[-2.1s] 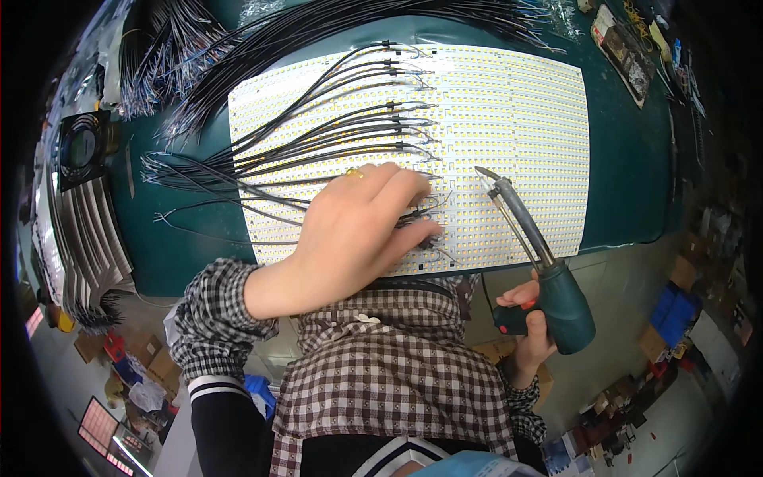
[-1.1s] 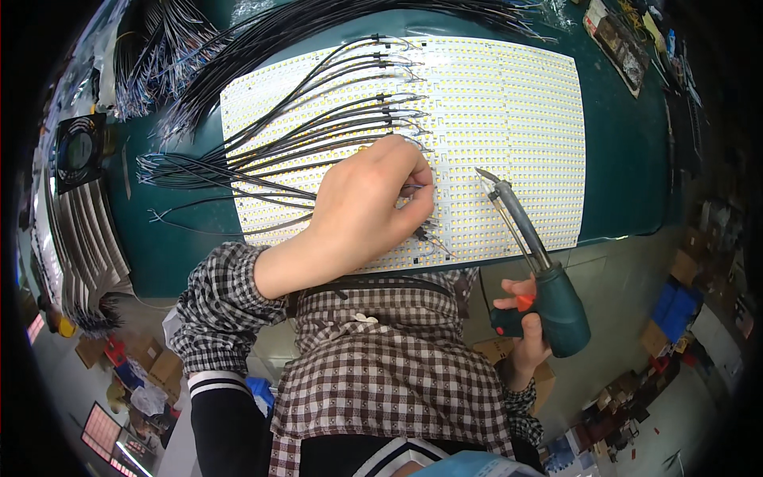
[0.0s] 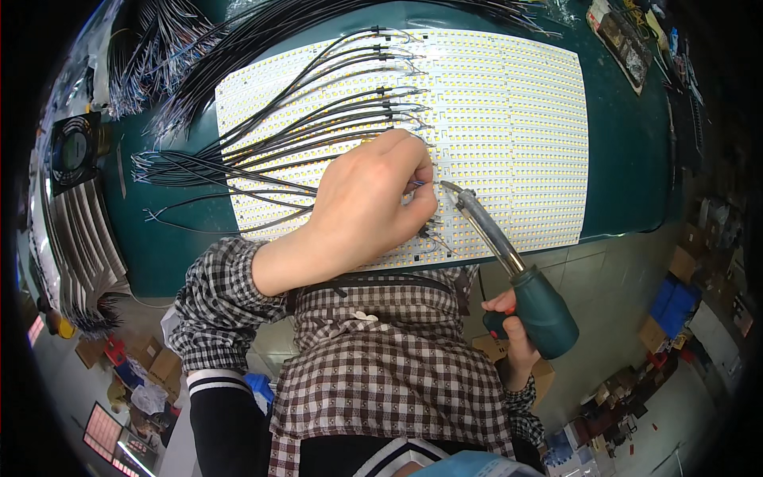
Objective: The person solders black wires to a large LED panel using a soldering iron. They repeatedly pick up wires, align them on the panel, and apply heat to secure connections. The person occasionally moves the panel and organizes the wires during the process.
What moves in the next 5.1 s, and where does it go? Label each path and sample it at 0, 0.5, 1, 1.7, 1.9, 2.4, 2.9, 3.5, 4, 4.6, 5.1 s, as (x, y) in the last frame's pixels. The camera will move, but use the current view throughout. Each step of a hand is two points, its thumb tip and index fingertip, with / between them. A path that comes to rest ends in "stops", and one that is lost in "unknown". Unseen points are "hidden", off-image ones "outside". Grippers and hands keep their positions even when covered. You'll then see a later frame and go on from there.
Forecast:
green soldering gun: (528, 286) (527, 285) (539, 282) (554, 278) (555, 282) (555, 281) (554, 280) (543, 279) (531, 278) (527, 272) (534, 272)
right hand: (505, 318)/(502, 298) (500, 316)/(500, 298) (514, 315)/(509, 286) (533, 311)/(530, 267) (533, 314)/(532, 268) (533, 311)/(533, 262) (533, 311)/(534, 261) (519, 315)/(519, 266) (505, 312)/(499, 295) (502, 307)/(500, 283) (509, 307)/(511, 263)

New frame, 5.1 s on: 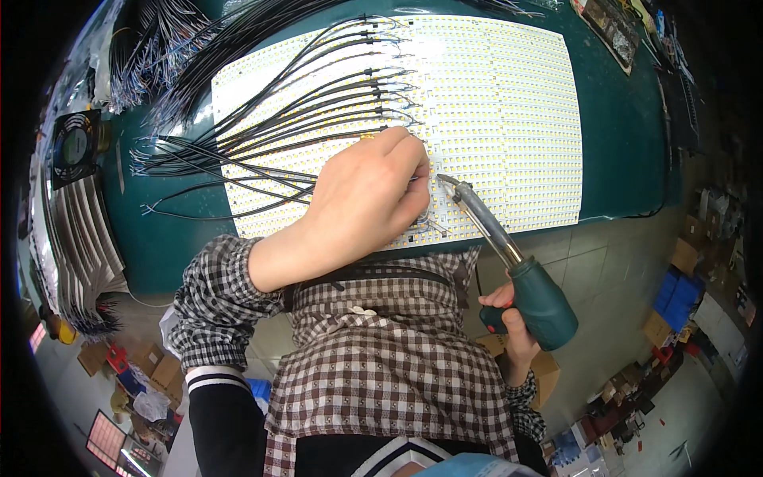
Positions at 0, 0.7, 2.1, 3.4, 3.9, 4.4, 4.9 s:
green soldering gun: (527, 278) (550, 277) (555, 275) (548, 278) (541, 281) (534, 283) (529, 281)
left hand: (418, 180)/(414, 171) (398, 215)/(399, 204) (411, 185)/(409, 179) (417, 184)/(413, 179) stops
right hand: (503, 312)/(505, 269) (530, 309)/(529, 262) (533, 310)/(531, 261) (525, 313)/(526, 265) (519, 316)/(520, 269) (510, 318)/(513, 274) (507, 314)/(501, 295)

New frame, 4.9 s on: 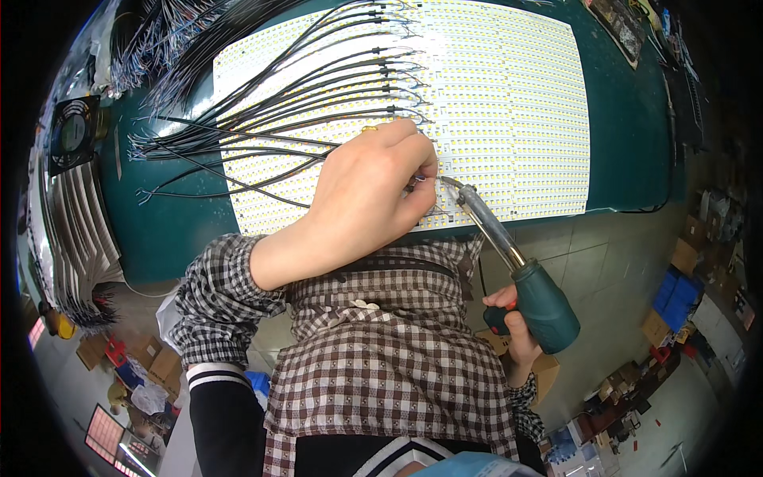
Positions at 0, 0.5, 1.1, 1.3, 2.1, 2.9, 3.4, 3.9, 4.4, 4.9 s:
green soldering gun: (531, 281) (529, 282) (540, 280) (548, 279) (559, 277) (560, 278) (555, 279) (540, 287) (532, 287) (525, 284)
right hand: (508, 314)/(502, 295) (496, 313)/(508, 282) (513, 314)/(518, 270) (522, 312)/(526, 267) (535, 310)/(538, 263) (536, 310)/(541, 262) (533, 313)/(536, 265) (516, 322)/(515, 279) (508, 320)/(502, 298) (503, 315)/(499, 299)

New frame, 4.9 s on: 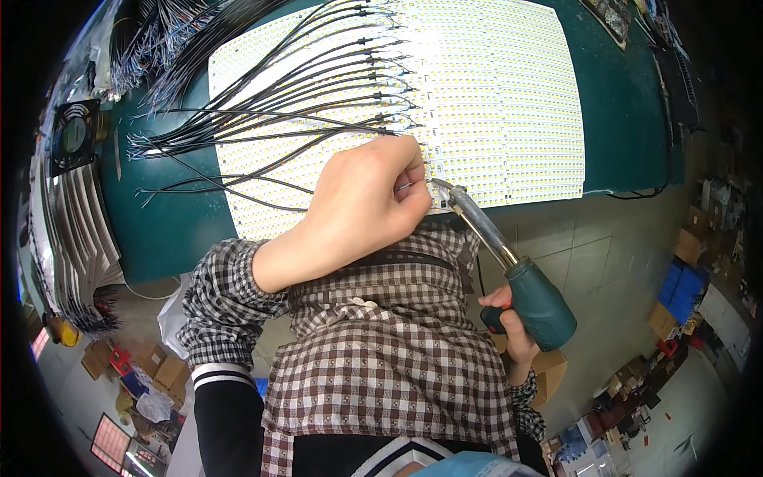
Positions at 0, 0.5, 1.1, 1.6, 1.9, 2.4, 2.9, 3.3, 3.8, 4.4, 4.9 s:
green soldering gun: (523, 279) (522, 278) (541, 277) (557, 275) (556, 276) (549, 281) (538, 286) (529, 288) (523, 287) (520, 287) (552, 281)
right hand: (502, 310)/(498, 296) (501, 311)/(497, 295) (519, 311)/(515, 274) (535, 308)/(535, 261) (534, 308)/(536, 261) (528, 313)/(532, 264) (518, 320)/(517, 273) (506, 322)/(504, 283) (502, 321)/(497, 299) (500, 319)/(495, 292) (542, 318)/(528, 274)

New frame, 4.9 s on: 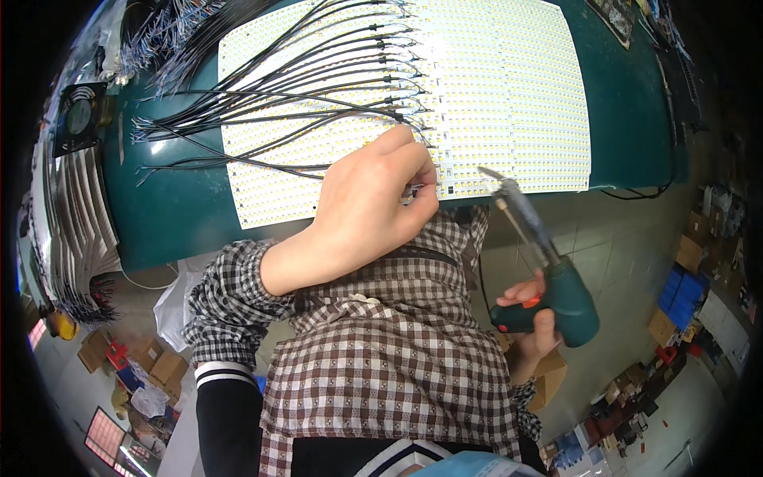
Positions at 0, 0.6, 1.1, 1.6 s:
green soldering gun: (560, 277) (632, 153) (654, 163) (643, 154)
bunch of black wires: (280, 94) (280, 94) (266, 130) (275, 152)
left hand: (426, 188)/(420, 183) (246, 185)/(226, 127) (224, 207)/(218, 130) (234, 180)/(224, 165)
right hand: (551, 314)/(535, 270) (645, 178)/(615, 148) (665, 185)/(636, 158) (656, 175)/(626, 147)

